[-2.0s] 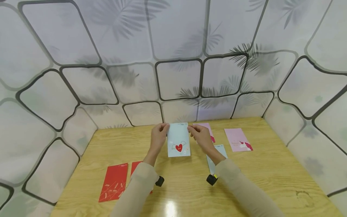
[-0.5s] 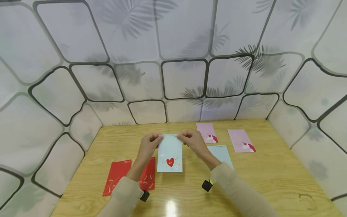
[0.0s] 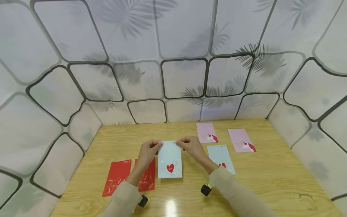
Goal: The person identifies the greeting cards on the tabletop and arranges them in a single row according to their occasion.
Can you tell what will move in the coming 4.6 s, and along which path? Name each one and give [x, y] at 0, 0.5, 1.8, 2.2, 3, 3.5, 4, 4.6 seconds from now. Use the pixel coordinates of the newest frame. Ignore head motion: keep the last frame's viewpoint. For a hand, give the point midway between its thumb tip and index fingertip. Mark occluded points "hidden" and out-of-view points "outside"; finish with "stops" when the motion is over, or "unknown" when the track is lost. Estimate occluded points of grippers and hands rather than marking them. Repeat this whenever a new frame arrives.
light blue heart card: [170, 159] [170, 164] [170, 170] stops
left hand: [162, 144] [162, 149] [161, 157] [161, 157] [161, 158] [162, 150] [169, 143] [175, 139]
right hand: [177, 143] [176, 149] [175, 156] [175, 156] [175, 156] [179, 150] [191, 143] [207, 138]

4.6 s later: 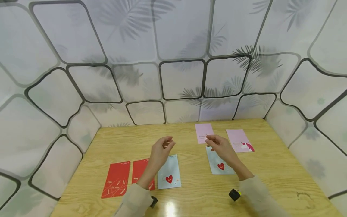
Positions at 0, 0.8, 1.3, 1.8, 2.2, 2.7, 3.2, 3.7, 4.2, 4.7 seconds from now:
light blue heart card: [219, 160] [219, 160] [219, 160] [219, 160] [219, 160] [220, 159] [220, 159] [220, 158] [216, 156] [212, 155]
left hand: [174, 140] [188, 140] [194, 143] [202, 149] [208, 152] [209, 157] [210, 158] [209, 156] [206, 143] [202, 137]
right hand: [206, 138] [223, 138] [227, 140] [228, 144] [226, 146] [225, 147] [224, 146] [223, 143] [222, 143] [218, 141]

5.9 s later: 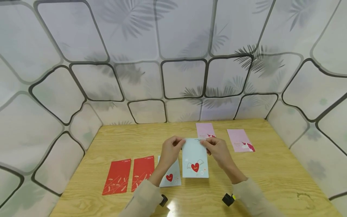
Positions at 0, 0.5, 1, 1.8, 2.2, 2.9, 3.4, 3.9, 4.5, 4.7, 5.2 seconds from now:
light blue heart card: [195, 157] [193, 161] [196, 164] [195, 165] stops
left hand: [185, 141] [183, 145] [186, 148] [186, 151] [186, 151] [184, 154] [183, 154] [183, 154] [182, 146] [182, 141] [185, 132]
right hand: [202, 144] [199, 147] [201, 150] [200, 152] [199, 153] [198, 154] [198, 154] [198, 154] [203, 149] [210, 144] [221, 139]

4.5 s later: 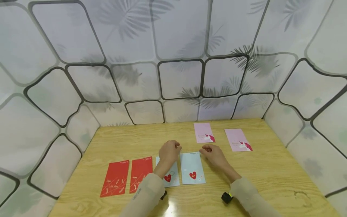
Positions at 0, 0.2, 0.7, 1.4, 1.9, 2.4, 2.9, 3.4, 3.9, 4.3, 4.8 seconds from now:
left hand: [180, 147] [180, 141] [183, 132] [191, 129] [194, 130] [196, 133] [197, 135] [197, 136] [198, 133] [197, 122] [194, 121]
right hand: [201, 149] [208, 144] [218, 138] [221, 135] [217, 134] [214, 135] [212, 136] [212, 133] [214, 135] [215, 134] [215, 138]

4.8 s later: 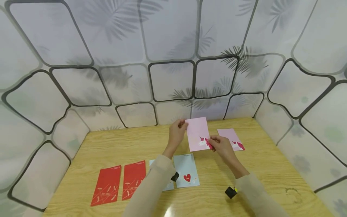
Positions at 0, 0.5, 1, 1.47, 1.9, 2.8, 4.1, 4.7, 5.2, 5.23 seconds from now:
pink unicorn card: [198, 134] [199, 139] [205, 147] [212, 152] [216, 158] [214, 165] [213, 167] stops
left hand: [187, 122] [189, 125] [195, 131] [201, 136] [205, 142] [202, 151] [199, 155] stops
right hand: [208, 138] [208, 142] [214, 134] [218, 135] [221, 141] [217, 149] [216, 154] stops

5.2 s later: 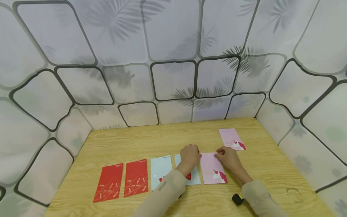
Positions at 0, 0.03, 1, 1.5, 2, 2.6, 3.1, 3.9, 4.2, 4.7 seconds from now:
left hand: [200, 154] [200, 154] [211, 141] [219, 138] [221, 141] [223, 145] [224, 146] [225, 144] [221, 134] [217, 125]
right hand: [216, 154] [216, 153] [233, 143] [242, 140] [242, 141] [239, 144] [237, 146] [238, 141] [238, 138] [237, 138]

